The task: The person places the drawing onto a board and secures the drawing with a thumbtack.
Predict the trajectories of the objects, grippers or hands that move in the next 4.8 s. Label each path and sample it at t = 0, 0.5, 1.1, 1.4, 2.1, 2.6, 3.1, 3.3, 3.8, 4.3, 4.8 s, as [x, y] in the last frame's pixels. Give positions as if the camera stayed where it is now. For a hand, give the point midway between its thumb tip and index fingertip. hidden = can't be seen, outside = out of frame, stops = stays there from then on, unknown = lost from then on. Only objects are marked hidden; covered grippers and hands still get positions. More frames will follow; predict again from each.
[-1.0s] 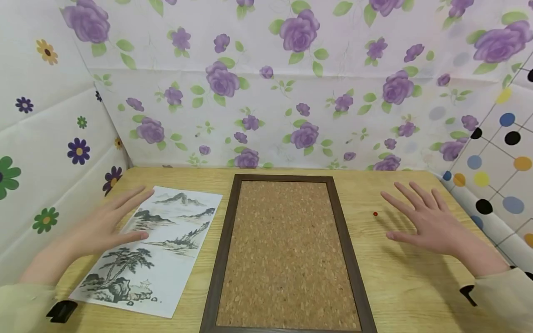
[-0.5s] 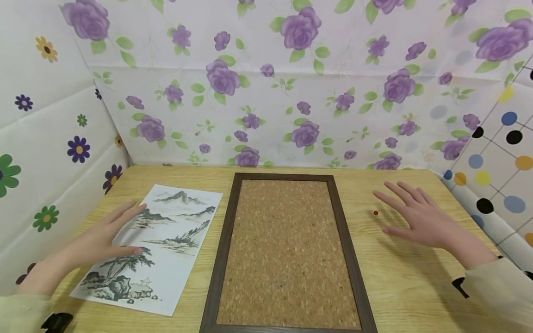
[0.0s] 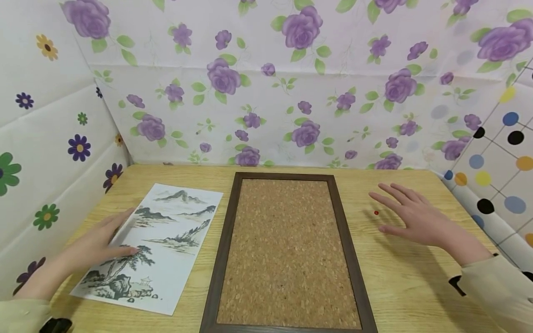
landscape drawing on white paper: [157, 240] [157, 241] [155, 242] [158, 242] [156, 241] [154, 242] [153, 242] [151, 235] [151, 219] [154, 191] [198, 190]
left hand: [138, 226] [131, 232] [125, 232] [120, 232] [118, 234] [114, 236] [116, 233] [113, 227] [111, 210] [110, 189] [155, 183]

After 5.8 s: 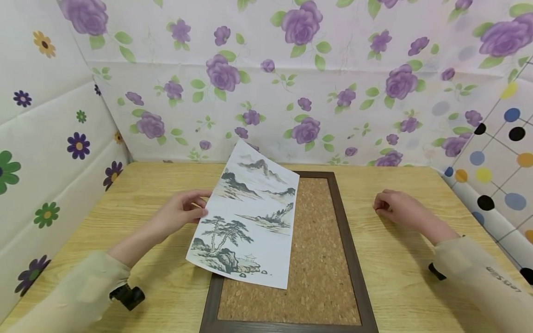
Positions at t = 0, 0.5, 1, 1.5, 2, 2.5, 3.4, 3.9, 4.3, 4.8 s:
landscape drawing on white paper: [249, 214] [259, 225] [271, 230] [279, 232] [285, 233] [286, 233] stops
small red thumbtack: [376, 209] [376, 210] [372, 197] [352, 185] [344, 183] [327, 178] [289, 179] [287, 183] stops
left hand: [209, 201] [218, 208] [230, 215] [238, 218] [241, 220] stops
right hand: [371, 211] [371, 211] [368, 200] [349, 187] [341, 184] [324, 179] [287, 178] [285, 182] stops

